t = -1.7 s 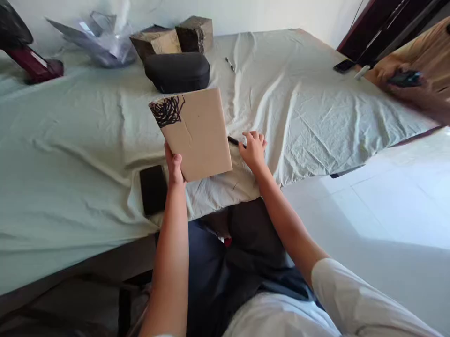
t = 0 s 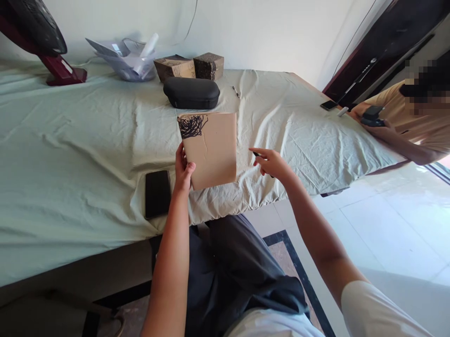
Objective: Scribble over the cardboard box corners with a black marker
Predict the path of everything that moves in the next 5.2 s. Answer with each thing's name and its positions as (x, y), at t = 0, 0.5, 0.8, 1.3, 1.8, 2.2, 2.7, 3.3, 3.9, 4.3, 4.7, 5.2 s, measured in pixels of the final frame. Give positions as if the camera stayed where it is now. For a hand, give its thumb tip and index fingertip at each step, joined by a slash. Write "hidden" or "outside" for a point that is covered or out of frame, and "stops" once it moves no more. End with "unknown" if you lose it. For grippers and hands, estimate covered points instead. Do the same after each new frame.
cardboard box with scribbled corner: (210, 150) (210, 157) (212, 163) (210, 163) (212, 163) (209, 159) (190, 149) (182, 146) (185, 145) (186, 146) (197, 147) (201, 150)
black marker: (262, 159) (257, 136) (246, 147) (237, 147) (238, 154) (231, 164) (227, 173) (225, 173) (230, 173) (242, 159) (263, 117) (248, 113)
left hand: (193, 166)/(185, 144) (204, 173)/(180, 150) (196, 175)/(186, 153) (198, 176)/(185, 154) (201, 177)/(186, 154) (201, 178)/(182, 154) (207, 173)/(167, 159) (205, 171)/(167, 161) (205, 172)/(169, 161) (205, 173)/(169, 160) (214, 180)/(178, 160) (215, 182)/(181, 160)
right hand: (256, 158)/(247, 151) (247, 117)/(226, 118) (227, 132)/(227, 127) (220, 134)/(217, 135) (219, 140)/(218, 144) (213, 148)/(210, 152) (207, 155)/(207, 160) (206, 153)/(205, 152) (216, 157)/(215, 162) (215, 145)/(218, 148) (222, 127)/(229, 135) (215, 130)/(224, 139)

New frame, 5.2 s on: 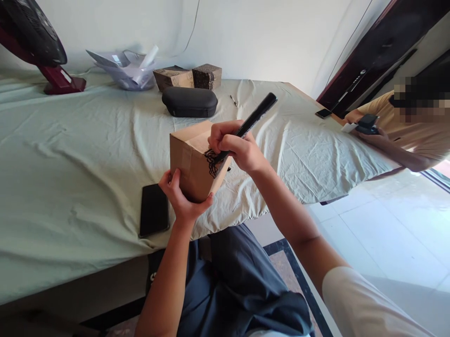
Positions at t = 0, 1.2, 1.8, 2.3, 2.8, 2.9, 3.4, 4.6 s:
cardboard box with scribbled corner: (199, 160) (201, 161) (204, 162) (207, 166) (207, 169) (208, 170) (209, 170) (184, 156)
black marker: (246, 126) (248, 130) (261, 129) (266, 133) (259, 161) (257, 161) (234, 189) (238, 176)
left hand: (213, 193)/(178, 171) (214, 195)/(179, 171) (214, 198)/(179, 173) (211, 198)/(179, 171) (209, 196)/(181, 169) (209, 196)/(181, 169) (210, 193)/(185, 170) (196, 188)/(157, 169)
right hand: (212, 143)/(222, 152) (218, 136)/(226, 147) (234, 135)/(238, 145) (234, 136)/(241, 147) (234, 148)/(235, 158) (232, 148)/(232, 159) (206, 172)/(208, 177) (240, 181)/(234, 173)

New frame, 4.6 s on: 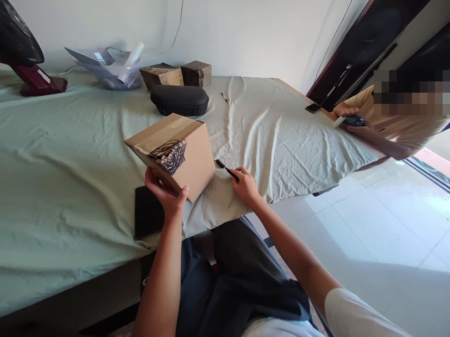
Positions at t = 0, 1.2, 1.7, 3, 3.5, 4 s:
cardboard box with scribbled corner: (176, 155) (182, 158) (183, 158) (194, 156) (200, 156) (198, 157)
black marker: (232, 173) hidden (238, 165) stops
black smartphone: (148, 212) (148, 212) (148, 212) (151, 208) (156, 200) (169, 178)
left hand: (189, 187)/(148, 169) (191, 188)/(154, 167) (187, 191)/(154, 168) (163, 195)/(137, 190) unknown
right hand: (234, 178)/(228, 170) (218, 161)/(219, 159) (222, 157)/(225, 160) (210, 185)/(216, 147) (219, 173)/(213, 148) (218, 171)/(212, 149)

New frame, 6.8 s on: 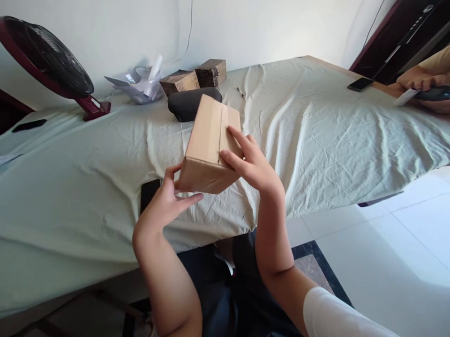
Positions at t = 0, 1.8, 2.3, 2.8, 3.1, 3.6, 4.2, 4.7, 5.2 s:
cardboard box with scribbled corner: (210, 145) (204, 146) (198, 153) (184, 163) (187, 168) (190, 171) (196, 175) (198, 177) (206, 179)
black marker: (255, 171) (255, 171) (255, 171) (255, 171) (255, 171) (258, 171) (256, 172) (265, 166) (217, 150)
left hand: (201, 193)/(184, 167) (200, 208)/(169, 162) (177, 185)/(176, 178) (172, 195)/(146, 151) (181, 186)/(147, 155) (179, 191)/(165, 164) (190, 199)/(164, 166) (198, 209)/(166, 175) (213, 214)/(175, 178)

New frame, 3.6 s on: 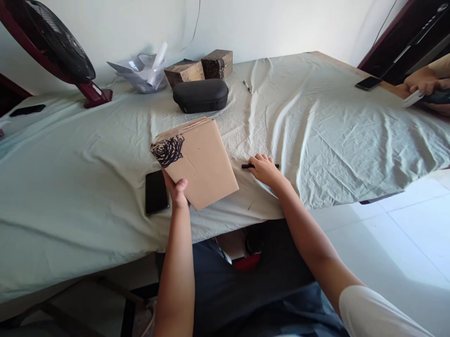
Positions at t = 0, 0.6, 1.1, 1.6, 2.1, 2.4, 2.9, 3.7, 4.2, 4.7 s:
cardboard box with scribbled corner: (197, 163) (203, 166) (205, 168) (212, 171) (215, 171) (216, 171) (215, 170) (214, 169) (215, 168) (210, 169)
black marker: (263, 166) (261, 167) (277, 157) (244, 134) (250, 135) (253, 136) (256, 139) (275, 153) (283, 152) (270, 177)
left hand: (186, 182)/(171, 155) (197, 189)/(171, 156) (205, 200)/(172, 165) (218, 205)/(182, 168) (221, 210)/(185, 172) (221, 209)/(186, 172) (220, 208)/(186, 173) (218, 206)/(184, 172) (220, 204)/(185, 170) (220, 198)/(178, 169)
right hand: (250, 167)/(248, 166) (254, 169)/(256, 152) (260, 158)/(267, 142) (211, 153)/(218, 150) (223, 155)/(238, 152) (228, 157)/(241, 156) (231, 160)/(242, 160) (235, 170)/(249, 169) (243, 168)/(256, 165) (237, 170)/(243, 172)

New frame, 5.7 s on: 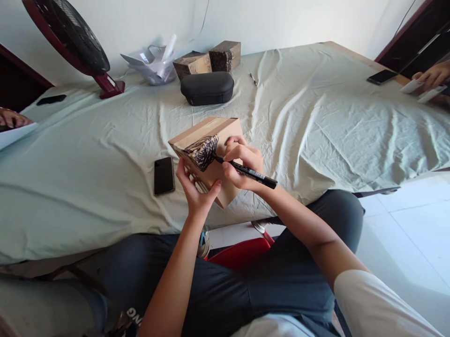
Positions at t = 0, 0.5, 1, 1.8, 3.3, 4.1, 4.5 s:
cardboard box with scribbled corner: (209, 157) (211, 155) (204, 152) (196, 150) (209, 150) (194, 146) (193, 148)
black marker: (245, 171) (247, 175) (244, 184) (246, 185) (278, 156) (265, 132) (265, 155)
left hand: (221, 182)/(181, 158) (223, 178)/(184, 153) (222, 174)/(182, 154) (223, 171)/(186, 155) (227, 179)/(202, 160) (215, 175)/(177, 157) (210, 176)/(172, 150)
right hand: (222, 165)/(225, 165) (225, 165)/(227, 168) (221, 173)/(225, 178) (228, 167)/(229, 177) (240, 149)/(243, 153) (241, 133)/(246, 131) (257, 151)/(262, 149)

